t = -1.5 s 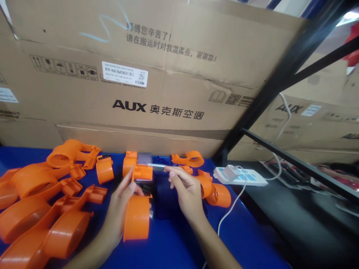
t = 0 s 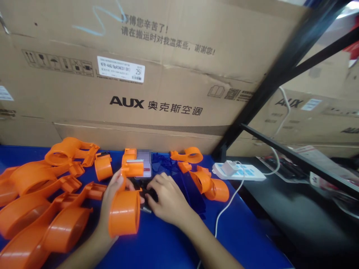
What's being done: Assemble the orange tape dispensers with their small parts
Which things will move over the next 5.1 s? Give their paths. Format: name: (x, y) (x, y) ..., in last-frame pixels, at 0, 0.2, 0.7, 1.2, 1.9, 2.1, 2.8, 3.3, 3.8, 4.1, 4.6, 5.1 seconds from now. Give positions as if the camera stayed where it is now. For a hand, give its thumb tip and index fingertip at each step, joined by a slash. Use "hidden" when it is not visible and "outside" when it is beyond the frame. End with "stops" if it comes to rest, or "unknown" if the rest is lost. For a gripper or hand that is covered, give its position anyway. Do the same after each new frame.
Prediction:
orange tape dispenser body: (126, 203) (127, 204) (141, 213) (141, 217) (129, 220) stops
thin silver metal blade: (135, 161) (137, 162) (144, 167) (145, 170) (142, 174) stops
black plastic roller: (150, 194) (150, 195) (154, 173) (147, 175) (142, 178) stops
left hand: (127, 174)/(128, 178) (130, 175)/(131, 177) (141, 184)/(137, 170) (144, 184)/(141, 174) (136, 177)/(139, 185) (136, 177)/(138, 185) (137, 175)/(139, 182) (138, 177)/(139, 183) stops
right hand: (149, 194)/(149, 191) (147, 195)/(148, 192) (159, 178)/(155, 168) (157, 183)/(150, 171) (168, 173)/(172, 174) (166, 173)/(172, 177) (166, 173)/(172, 181) (166, 173)/(171, 181) (165, 174)/(169, 177) (166, 172)/(169, 171) (160, 172)/(170, 174) (162, 171)/(171, 175)

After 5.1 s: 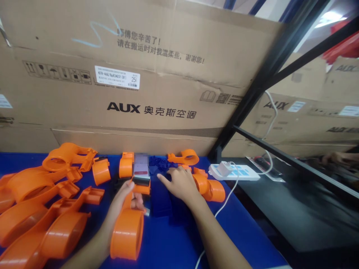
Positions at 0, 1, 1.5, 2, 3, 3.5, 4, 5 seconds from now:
thin silver metal blade: (141, 177) (142, 177) (142, 177) (142, 177) (143, 177) (141, 176) (143, 178) (132, 174)
black plastic roller: (141, 182) (142, 182) (142, 181) (141, 181) (142, 181) (140, 180) (141, 185) (133, 180)
dark blue plastic guard plate: hidden hidden hidden hidden hidden (167, 159) (155, 176) (148, 177)
left hand: (137, 181)/(137, 183) (137, 181)/(137, 183) (138, 181)/(138, 185) (139, 181)/(135, 183) (137, 180)/(137, 183) (136, 178)/(137, 185) (134, 184)/(141, 199) (138, 185)/(136, 180)
right hand: (159, 173)/(168, 177) (159, 175)/(166, 175) (159, 175)/(167, 176) (161, 173)/(169, 178) (170, 169)/(169, 167) (168, 159)/(165, 157) (149, 174)/(144, 170) (150, 178)/(153, 183)

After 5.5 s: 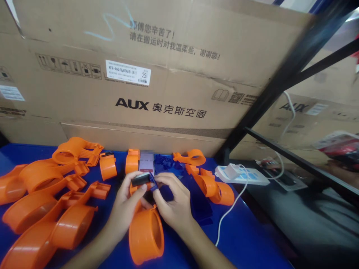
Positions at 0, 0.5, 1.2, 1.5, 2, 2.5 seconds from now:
orange tape dispenser body: (145, 223) (146, 223) (148, 222) (148, 222) (148, 223) (148, 237)
black plastic roller: (140, 180) (141, 180) (140, 180) (139, 180) (139, 180) (143, 187)
dark blue plastic guard plate: (154, 182) (152, 181) (150, 179) (149, 179) (149, 180) (154, 191)
left hand: (147, 183)/(143, 174) (148, 184)/(144, 174) (146, 183)/(143, 173) (146, 184)/(143, 172) (145, 184)/(143, 172) (160, 205)/(142, 172)
right hand: (159, 185)/(155, 183) (158, 185)/(154, 184) (156, 185)/(153, 184) (156, 185)/(152, 182) (155, 188)/(151, 182) (158, 184)/(150, 175)

